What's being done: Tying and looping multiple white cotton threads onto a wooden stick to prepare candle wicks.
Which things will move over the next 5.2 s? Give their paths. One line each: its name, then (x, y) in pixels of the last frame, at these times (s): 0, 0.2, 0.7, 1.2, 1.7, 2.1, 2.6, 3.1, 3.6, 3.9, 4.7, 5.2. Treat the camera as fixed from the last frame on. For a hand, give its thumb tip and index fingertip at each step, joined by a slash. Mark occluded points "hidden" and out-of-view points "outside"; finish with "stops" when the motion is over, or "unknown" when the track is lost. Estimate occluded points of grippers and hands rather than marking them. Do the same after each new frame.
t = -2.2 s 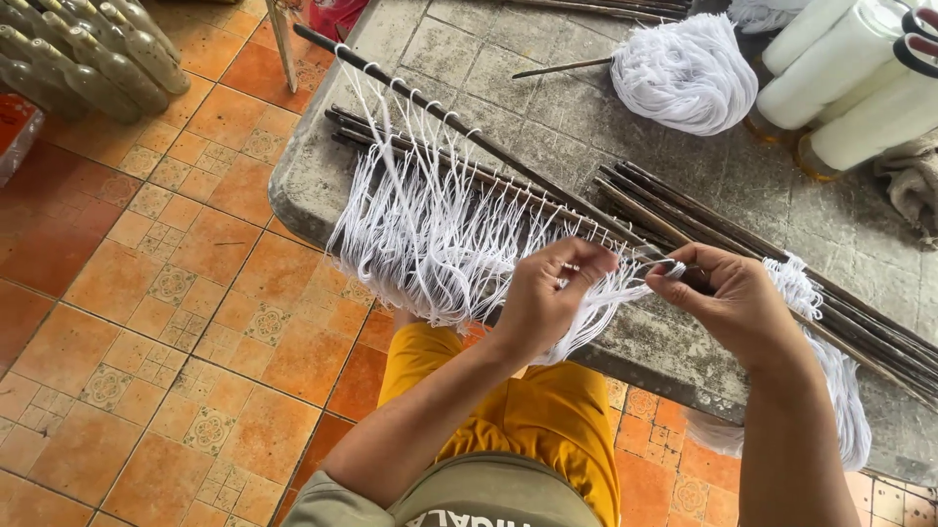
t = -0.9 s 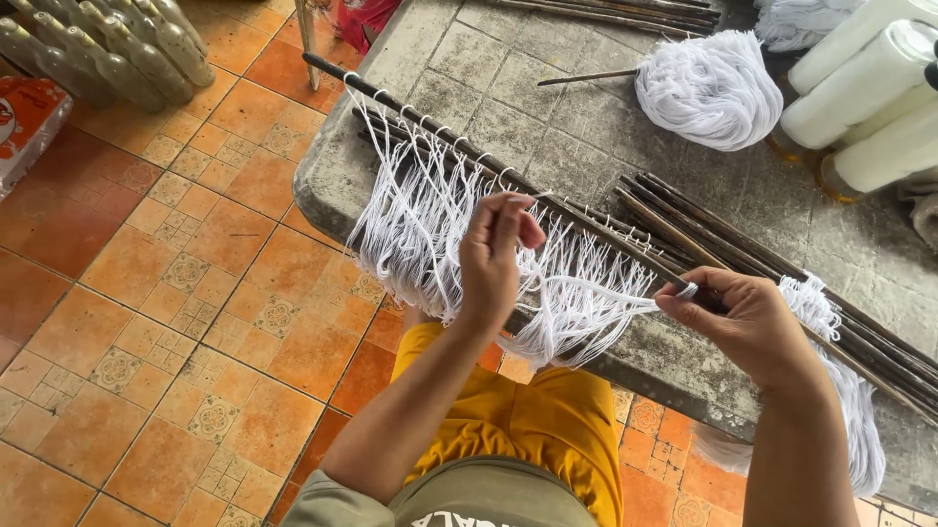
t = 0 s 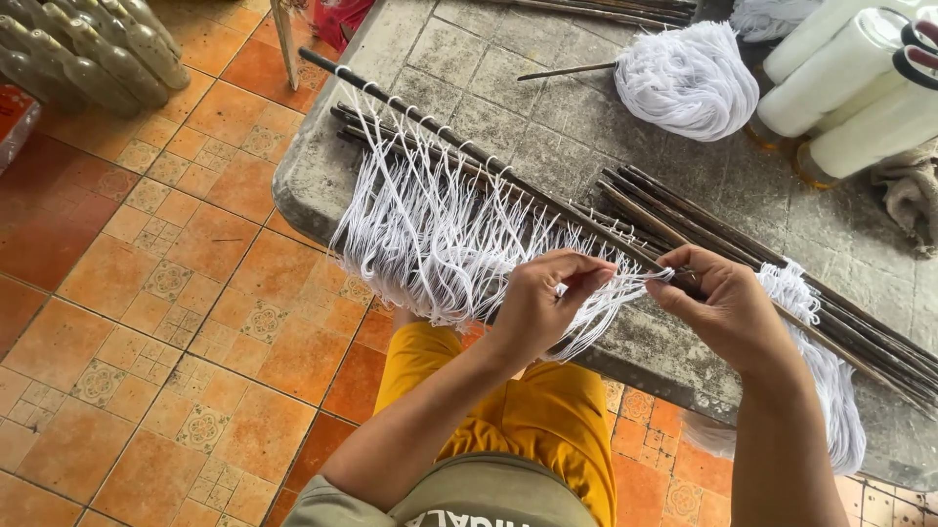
left hand: (607, 283)/(608, 276) (603, 272)/(605, 271) (613, 289)/(615, 290) (617, 295)/(618, 290) (622, 295)/(622, 284) (597, 277)/(607, 279) (585, 270)/(587, 289) (599, 282)/(560, 206) (527, 230)/(534, 210) (527, 216)/(517, 175) (538, 231)/(526, 183) (533, 237)/(524, 198)
right hand: (649, 288)/(653, 284) (650, 287)/(653, 282) (634, 294)/(630, 273) (638, 293)/(635, 286) (641, 292)/(640, 281) (627, 297)/(633, 294) (630, 299)/(640, 305) (646, 295)/(648, 293) (658, 301)/(658, 286) (660, 303)/(662, 279) (661, 303)/(663, 284) (663, 303)/(668, 285)

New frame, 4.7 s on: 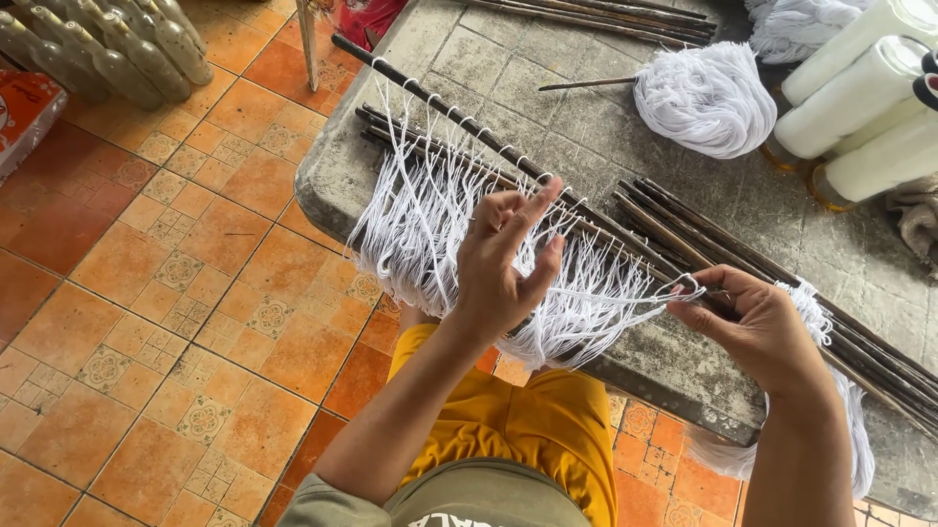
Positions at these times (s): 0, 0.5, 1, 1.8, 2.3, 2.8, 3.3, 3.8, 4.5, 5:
dark wooden stick with thread loops: (533, 170) (534, 171) (598, 126) (470, 146) (486, 153) (505, 159) (512, 160) (481, 162) (505, 165) (493, 167)
looped white cotton wick threads: (457, 198) (458, 198) (502, 163) (450, 205) (461, 205) (474, 206) (477, 206) (461, 209) (486, 208) (479, 214)
left hand: (557, 235)/(550, 187) (553, 241)/(546, 201) (523, 257)/(522, 255) (639, 310)/(629, 289) (637, 303)/(634, 289) (578, 254)/(588, 251) (530, 280)/(536, 249) (611, 312)/(615, 282) (566, 271)/(564, 258) (598, 272)/(603, 276)
right hand: (674, 312)/(677, 294) (677, 312)/(682, 295) (818, 294)/(806, 275) (661, 293)/(661, 283) (652, 290)/(658, 288) (653, 286)/(655, 286) (656, 283)/(657, 282) (645, 292)/(650, 287) (653, 295)/(645, 287) (645, 296)/(639, 285)

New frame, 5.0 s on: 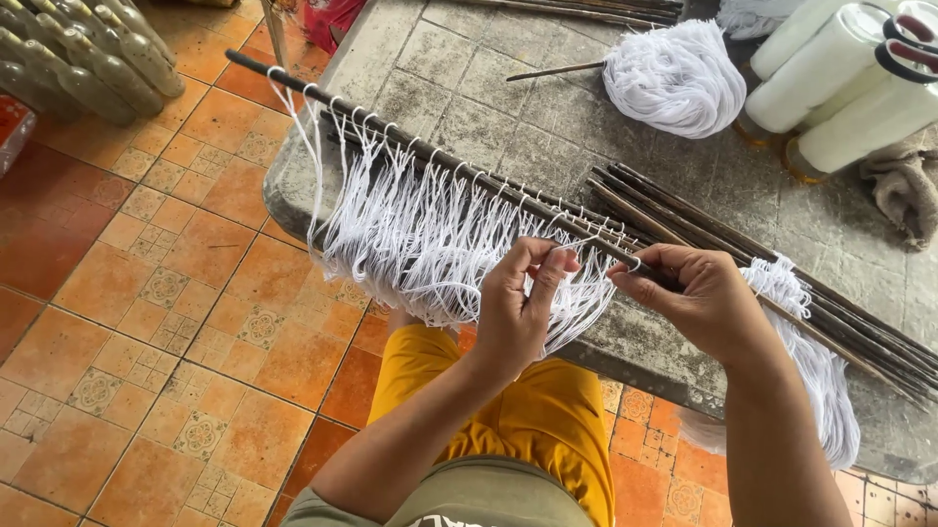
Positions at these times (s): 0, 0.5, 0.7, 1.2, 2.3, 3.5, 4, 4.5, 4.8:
dark wooden stick with thread loops: (454, 164) (530, 100) (549, 101) (432, 137) (444, 153) (478, 162) (527, 174) (558, 181) (561, 195)
looped white cotton wick threads: (443, 212) (482, 168) (500, 177) (426, 202) (425, 208) (475, 224) (496, 214) (536, 236) (534, 243)
left hand: (565, 263)/(571, 268) (543, 407)/(527, 409) (534, 393)/(539, 342) (612, 335)/(581, 230) (507, 274)/(452, 189) (412, 221)/(395, 190) (445, 338)/(430, 345) (396, 265)/(378, 214) (391, 245)/(387, 228)
right hand: (616, 284)/(610, 273) (783, 242)/(752, 235) (783, 234)/(764, 237) (725, 248)/(690, 249) (705, 244)/(677, 254) (722, 255)/(694, 269) unknown

